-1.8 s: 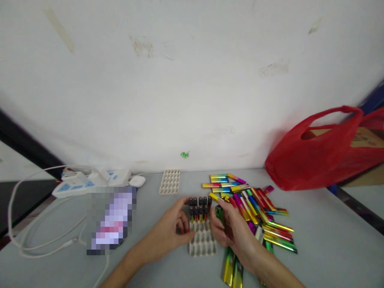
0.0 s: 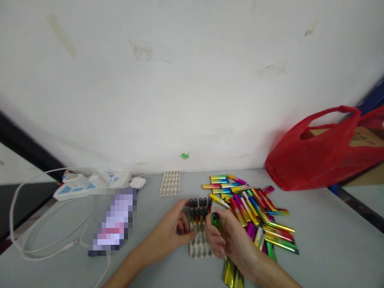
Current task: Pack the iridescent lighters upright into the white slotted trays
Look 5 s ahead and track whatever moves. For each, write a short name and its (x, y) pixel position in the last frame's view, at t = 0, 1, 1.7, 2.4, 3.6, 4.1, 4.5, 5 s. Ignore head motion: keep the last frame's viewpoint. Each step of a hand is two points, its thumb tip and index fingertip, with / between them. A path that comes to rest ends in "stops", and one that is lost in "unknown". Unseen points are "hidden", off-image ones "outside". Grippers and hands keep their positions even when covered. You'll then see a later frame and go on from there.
green and gold lighter: (217, 222) (216, 226) (218, 227) (217, 226) hidden (225, 204) (219, 209) (219, 209)
right hand: (214, 207)/(216, 235) (208, 211)/(219, 238) (214, 212)/(217, 243) (211, 209)/(216, 240) unknown

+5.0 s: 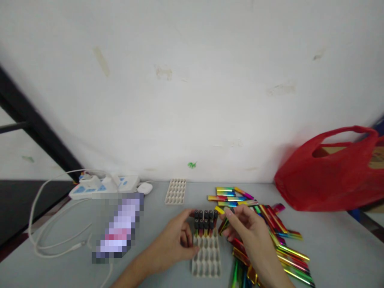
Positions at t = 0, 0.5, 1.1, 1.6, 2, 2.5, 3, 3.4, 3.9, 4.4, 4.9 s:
green and gold lighter: (225, 223) (224, 228) (218, 226) (216, 227) (214, 228) (217, 225) stops
red and gold lighter: (238, 245) (238, 245) (238, 245) (238, 245) (238, 245) (238, 245) (230, 233) (230, 221) (236, 226) (229, 242) (225, 247)
left hand: (201, 255)/(200, 216) (198, 252)/(199, 216) (199, 252)/(200, 216) (200, 254)/(199, 216) (199, 252)/(199, 215) (199, 252)/(199, 215) (199, 253)/(200, 214) (201, 247)/(199, 211) stops
right hand: (225, 210)/(230, 218) (220, 213)/(230, 225) (215, 218)/(220, 222) (214, 224)/(216, 222) (212, 222)/(216, 223) (232, 238)/(238, 236) (229, 230)/(229, 233) (236, 201)/(232, 208) (233, 202)/(231, 225) (226, 213)/(230, 249) (218, 220)/(223, 257)

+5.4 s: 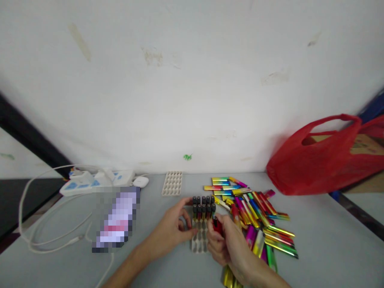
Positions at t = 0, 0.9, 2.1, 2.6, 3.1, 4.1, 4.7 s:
red and gold lighter: (218, 226) (216, 230) (215, 230) (211, 232) (200, 227) (197, 225) (195, 221)
left hand: (199, 232)/(195, 203) (199, 232)/(195, 203) (198, 231)/(194, 202) (201, 229)/(196, 203) (203, 237)/(199, 203) (202, 243)/(200, 205) (200, 242)/(198, 205)
right hand: (212, 213)/(218, 238) (210, 212)/(215, 242) (211, 217)/(214, 242) (210, 217)/(198, 231) (199, 233)/(195, 224) (199, 231)/(196, 221) (222, 206)/(222, 198)

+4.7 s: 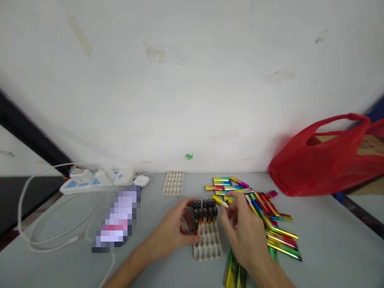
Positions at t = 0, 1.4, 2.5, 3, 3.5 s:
red and gold lighter: hidden (232, 212) (230, 221) (220, 230) (220, 228)
right hand: (224, 207)/(224, 199) (229, 196)/(221, 205) (226, 203)/(230, 233) (215, 212)/(217, 239) (214, 211)/(216, 239)

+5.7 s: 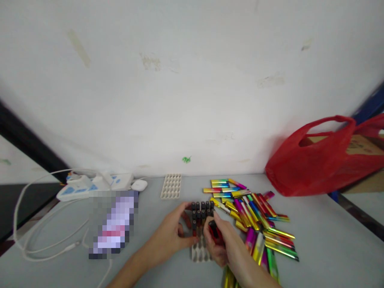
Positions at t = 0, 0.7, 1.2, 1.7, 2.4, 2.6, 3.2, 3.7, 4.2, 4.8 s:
red and gold lighter: (215, 233) (203, 229) (202, 229) (200, 227) stops
silver and gold lighter: (221, 206) (221, 206) (221, 206) (221, 206) (221, 211) (221, 211) (233, 203) (236, 204) (232, 209) (234, 208)
right hand: (212, 211)/(209, 243) (200, 233)/(200, 228) (200, 235)/(197, 225) (203, 229)/(199, 222) (224, 210)/(221, 210) (223, 211)/(222, 212) (222, 198)/(223, 202) (234, 193)/(230, 199) (229, 193)/(224, 202) (231, 192)/(234, 220)

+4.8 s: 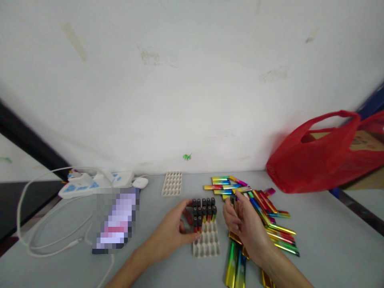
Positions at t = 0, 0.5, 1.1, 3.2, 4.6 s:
silver and gold lighter: (235, 205) (232, 207) (229, 211) (226, 217) (207, 222)
right hand: (232, 189)/(235, 216) (228, 193)/(232, 219) (222, 201)/(233, 224) (225, 199)/(224, 224) (204, 229)/(208, 220)

